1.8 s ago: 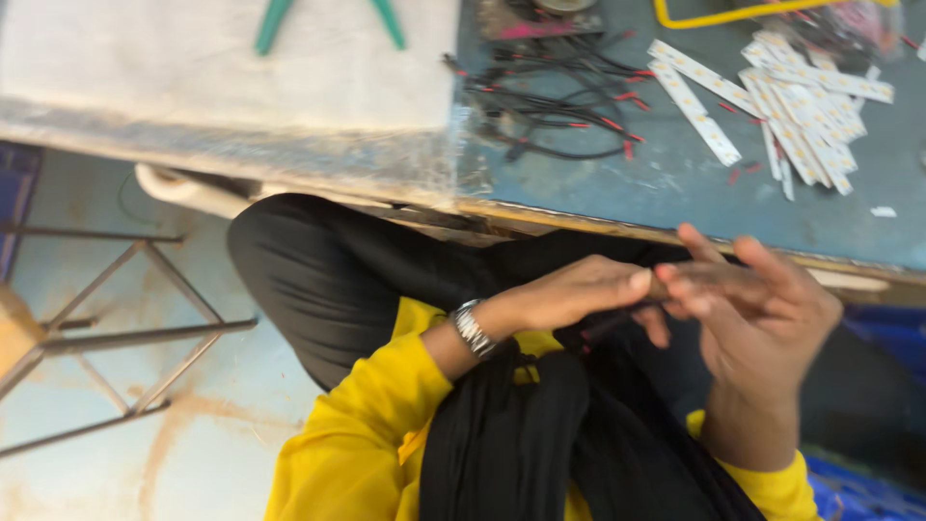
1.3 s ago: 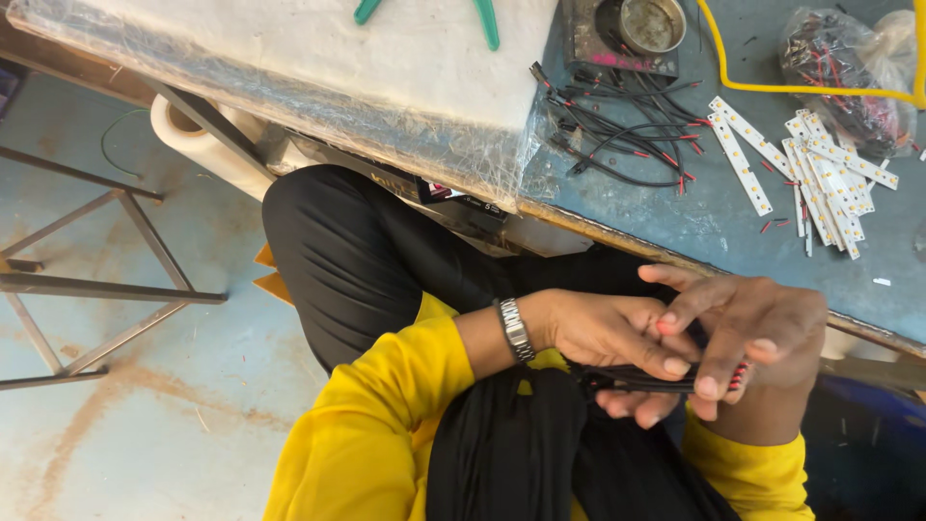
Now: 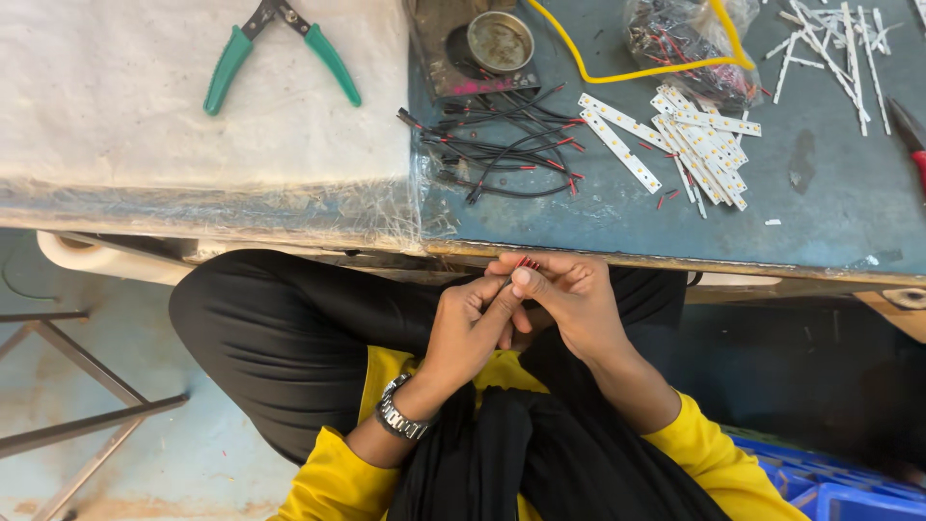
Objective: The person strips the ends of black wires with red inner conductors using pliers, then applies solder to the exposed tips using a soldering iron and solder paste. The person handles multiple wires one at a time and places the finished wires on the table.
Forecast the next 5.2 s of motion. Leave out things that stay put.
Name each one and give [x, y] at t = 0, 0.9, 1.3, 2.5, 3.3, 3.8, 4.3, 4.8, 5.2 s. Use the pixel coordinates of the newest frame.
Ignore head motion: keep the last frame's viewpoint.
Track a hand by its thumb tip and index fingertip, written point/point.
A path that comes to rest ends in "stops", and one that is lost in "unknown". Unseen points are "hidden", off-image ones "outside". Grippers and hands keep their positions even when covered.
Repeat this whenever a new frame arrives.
small bunch of black wires with red tips: [521, 271] [521, 299] [511, 287] [499, 277] [486, 281] [459, 290] [504, 319] [522, 324] [522, 323]
round metal tin of solder paste: [499, 42] [499, 42] [499, 42] [499, 42] [499, 42] [508, 58] [576, 208] [599, 271] [593, 278]
left hand: [521, 285]/[523, 314] [530, 303]/[534, 302] [516, 293]/[530, 304] [506, 284]/[515, 292] [488, 283]/[497, 295] [459, 293]/[472, 298] [498, 322]/[509, 328] [517, 308]/[521, 348] [517, 307]/[518, 349]
right hand: [522, 275]/[505, 261] [657, 215]/[628, 219] [649, 220]/[623, 211] [526, 265]/[545, 212] [587, 152]/[612, 102] [505, 84]/[526, 64] [561, 260]/[628, 164] [563, 309]/[653, 265] [557, 313]/[648, 277]

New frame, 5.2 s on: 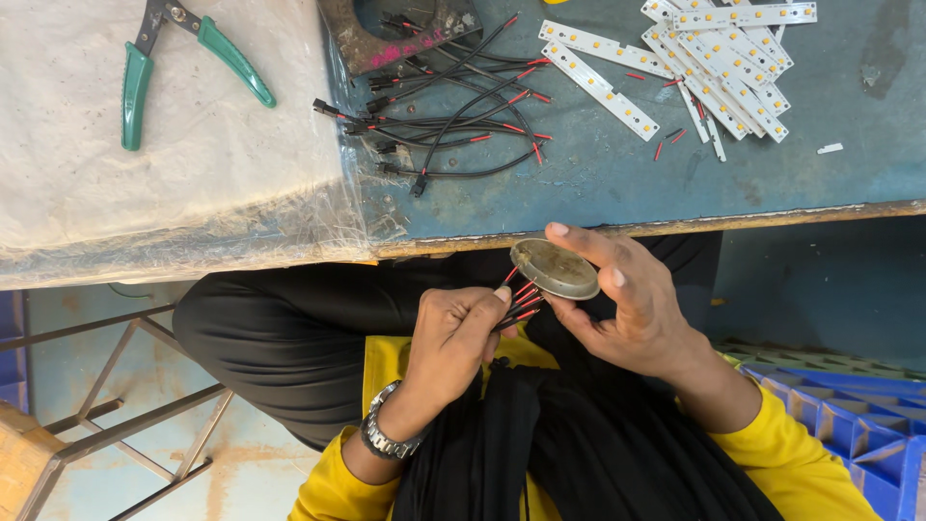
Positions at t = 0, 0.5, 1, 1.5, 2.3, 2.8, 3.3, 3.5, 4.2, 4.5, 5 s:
small bunch of black wires with red tips: [509, 305] [515, 304] [516, 305] [517, 311] [517, 308] [504, 303] [490, 308] [493, 308] [494, 306] [494, 307] [486, 306]
left hand: [500, 290]/[509, 332] [506, 288]/[507, 324] [507, 289]/[510, 320] [508, 294]/[507, 329] [509, 294]/[505, 330] [505, 294]/[496, 316] [506, 295]/[496, 309] stops
right hand: [547, 290]/[612, 270] [547, 292]/[612, 275] [546, 295]/[612, 281] [550, 291]/[619, 272] [557, 282]/[629, 256] [561, 287]/[639, 252] [556, 293]/[632, 266] [555, 294]/[626, 272] [551, 298]/[617, 275] [557, 291]/[630, 270] [560, 288]/[639, 257]

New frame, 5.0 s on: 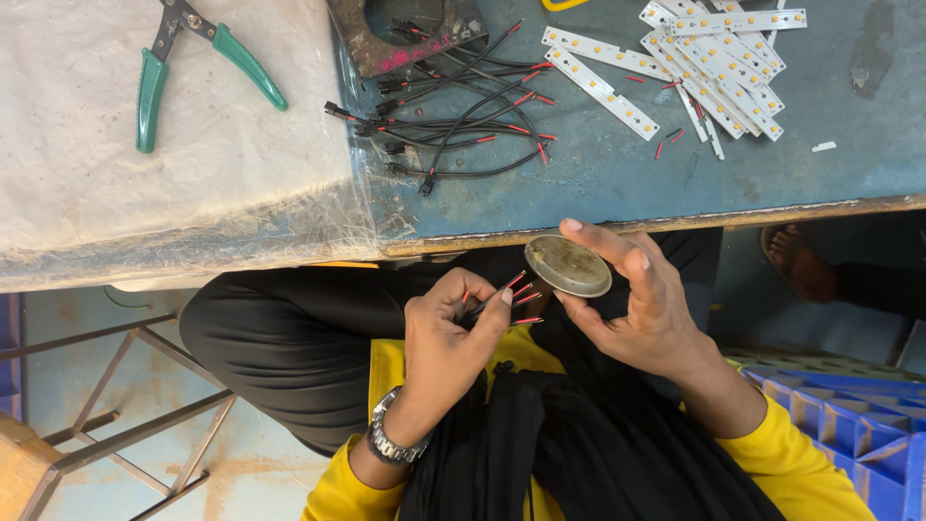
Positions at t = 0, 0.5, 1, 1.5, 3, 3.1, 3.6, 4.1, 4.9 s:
small bunch of black wires with red tips: [489, 305] [484, 300] [487, 297] [483, 300] [482, 302] [481, 304] [469, 314] [471, 321] [461, 305]
round metal tin of solder paste: [567, 265] [558, 274] stops
left hand: [504, 292]/[493, 307] [494, 292]/[476, 308] [501, 288]/[479, 307] [491, 294]/[464, 304] [487, 298]/[467, 306] [485, 300]/[468, 306] [487, 314]/[470, 308] [490, 321]/[471, 314] [480, 303]/[463, 305]
right hand: [562, 287]/[640, 249] [551, 297]/[629, 251] [552, 303]/[635, 246] [563, 318]/[644, 197] [562, 326]/[633, 198] stops

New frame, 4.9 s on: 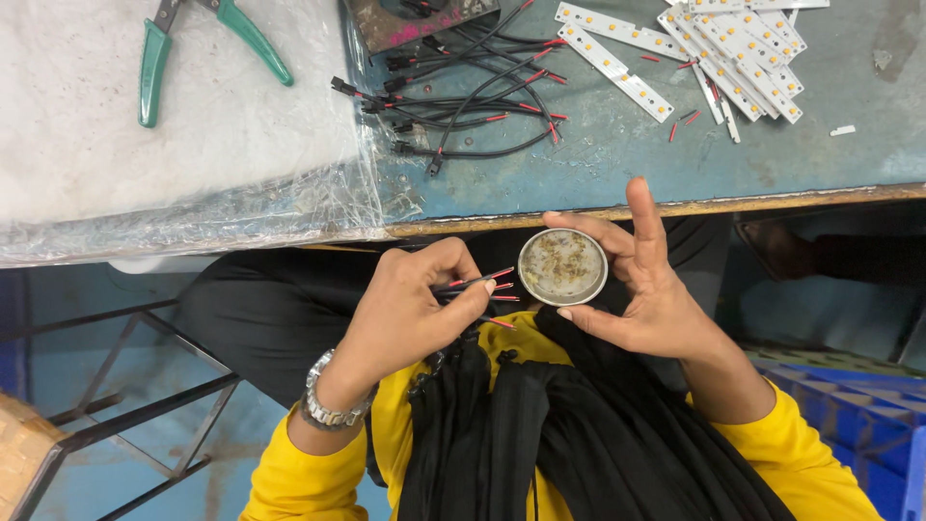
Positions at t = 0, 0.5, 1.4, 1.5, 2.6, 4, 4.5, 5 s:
left hand: [486, 287]/[468, 290] [493, 281]/[476, 296] [496, 279]/[481, 300] [495, 279]/[480, 299] [502, 281]/[478, 298] [490, 277]/[493, 270] stops
right hand: [568, 309]/[640, 180] [564, 307]/[640, 199] [552, 304]/[627, 234] [552, 304]/[627, 234] [558, 306]/[637, 210] [563, 306]/[644, 205] [561, 309]/[638, 213] [558, 311]/[631, 217]

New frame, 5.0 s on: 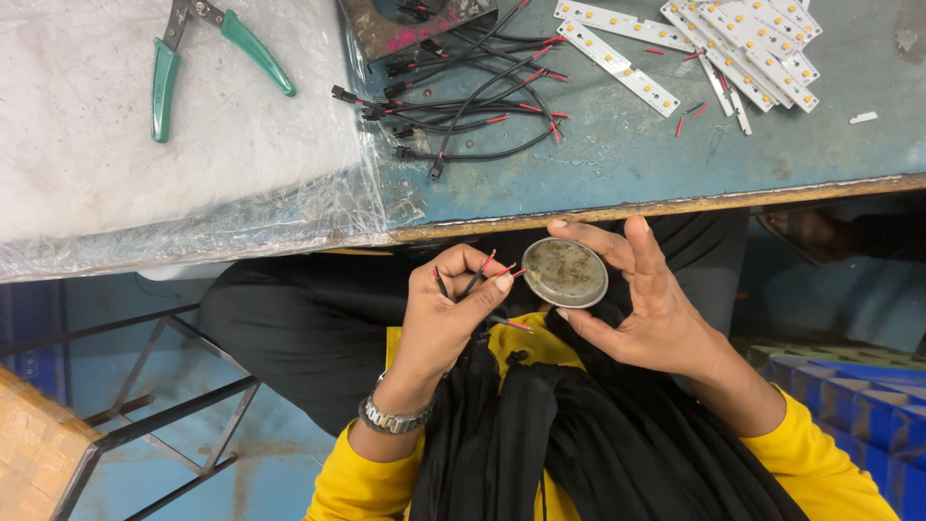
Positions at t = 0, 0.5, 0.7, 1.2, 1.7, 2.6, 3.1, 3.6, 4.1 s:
left hand: [504, 280]/[500, 277] [492, 280]/[486, 284] [502, 281]/[494, 285] [507, 277]/[495, 286] [508, 278]/[498, 281] [508, 279]/[498, 284] [507, 277]/[497, 284] [509, 283]/[504, 295] [504, 281]/[485, 303]

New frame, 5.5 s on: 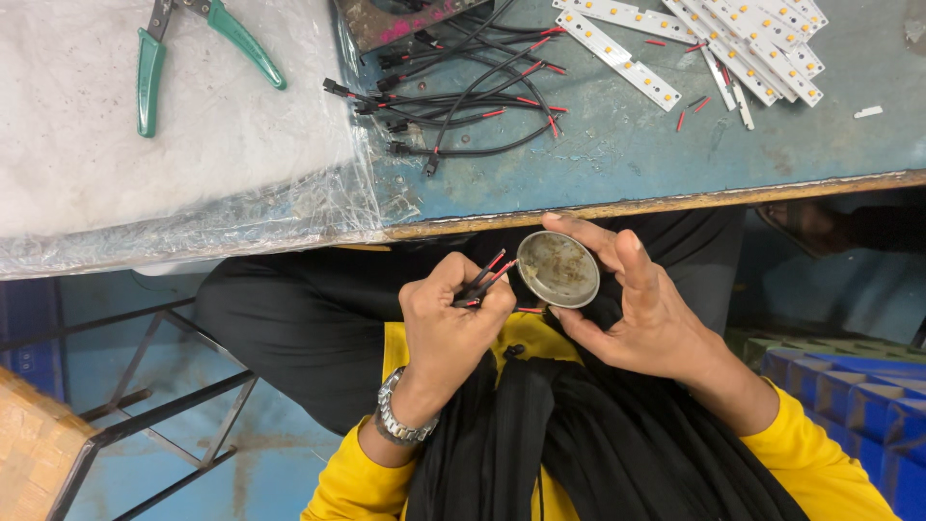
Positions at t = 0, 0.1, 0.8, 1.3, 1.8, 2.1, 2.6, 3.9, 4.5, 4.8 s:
small bunch of black wires with red tips: [479, 287] [476, 287] [465, 271] [466, 268] [470, 286] [474, 289] [478, 291] [483, 286] [481, 285] [475, 289]
round metal tin of solder paste: [557, 269] [557, 269] [572, 254] [587, 242] [568, 260] stops
left hand: [497, 277]/[481, 293] [497, 276]/[480, 292] [490, 257]/[481, 280] [502, 265]/[499, 273] [500, 279]/[483, 297] stops
right hand: [556, 306]/[630, 231] [557, 306]/[632, 229] [570, 296]/[657, 207] [583, 283]/[687, 193] [568, 294]/[644, 232] [562, 296]/[609, 229] [561, 296]/[624, 243] [560, 295]/[637, 248] [559, 293]/[618, 232] [560, 294]/[630, 235]

